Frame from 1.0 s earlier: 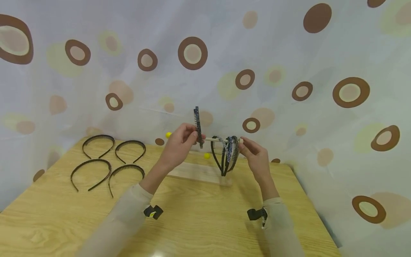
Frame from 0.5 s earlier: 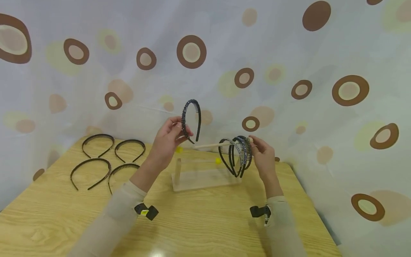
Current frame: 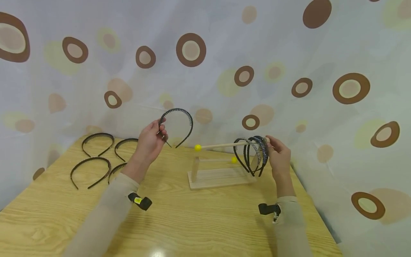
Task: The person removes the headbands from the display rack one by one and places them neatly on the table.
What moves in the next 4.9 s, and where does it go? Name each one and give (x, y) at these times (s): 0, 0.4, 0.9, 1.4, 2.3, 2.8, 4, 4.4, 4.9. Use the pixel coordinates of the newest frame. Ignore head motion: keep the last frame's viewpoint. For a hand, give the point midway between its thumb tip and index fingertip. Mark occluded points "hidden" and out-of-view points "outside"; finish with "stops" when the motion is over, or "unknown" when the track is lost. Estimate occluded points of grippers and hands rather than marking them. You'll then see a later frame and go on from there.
black toothed headband with dark beads: (176, 127) (165, 145) (160, 158) (161, 153) stops
silver-studded headband: (245, 154) (245, 154) (245, 154) (245, 154) (245, 154) (245, 154) (248, 149) (247, 149) (241, 143)
left hand: (168, 120) (167, 134) (159, 145) (157, 145) (158, 136) (190, 150) (253, 152) (251, 147) (244, 142)

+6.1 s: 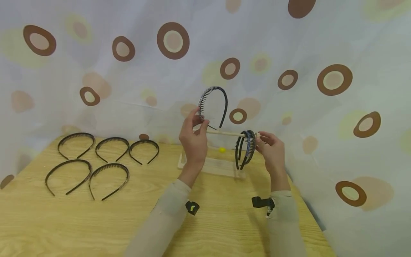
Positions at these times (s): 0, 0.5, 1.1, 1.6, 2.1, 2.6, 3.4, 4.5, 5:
silver-studded headband: (213, 107) (203, 121) (159, 170) (145, 178) (143, 182) stops
blue-studded headband: (243, 148) (243, 148) (243, 148) (243, 148) (243, 148) (243, 148) (243, 148) (256, 149) (248, 144)
wooden display rack with yellow knobs: (214, 154) (219, 154) stops
left hand: (209, 116) (193, 123) (154, 158) (141, 168) (138, 172) (151, 163) (245, 156) (252, 161) (247, 157)

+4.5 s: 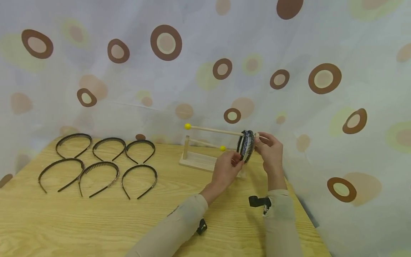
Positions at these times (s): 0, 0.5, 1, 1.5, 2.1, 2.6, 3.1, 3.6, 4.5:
blue-studded headband: (244, 146) (236, 141) (237, 121) (230, 121) (207, 109) (178, 173) (164, 183) (164, 184) (169, 153)
wooden display rack with yellow knobs: (215, 151) (216, 151) (215, 151) (216, 151) (223, 154) (229, 155) stops
left hand: (245, 159) (240, 155) (234, 138) (221, 130) (205, 125) (198, 142) (176, 193) (167, 194) (171, 137)
right hand: (259, 135) (259, 135) (259, 135) (260, 136) (267, 138) (273, 140) stops

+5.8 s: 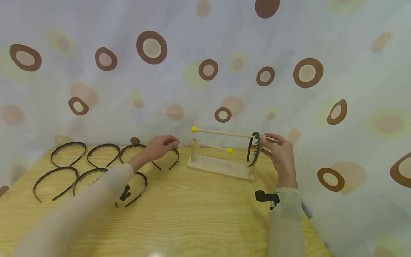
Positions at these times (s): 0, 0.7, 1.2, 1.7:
black toothed headband: (254, 149) (254, 149) (253, 147) (251, 136)
left hand: (185, 142) (253, 161) (256, 160) (253, 149)

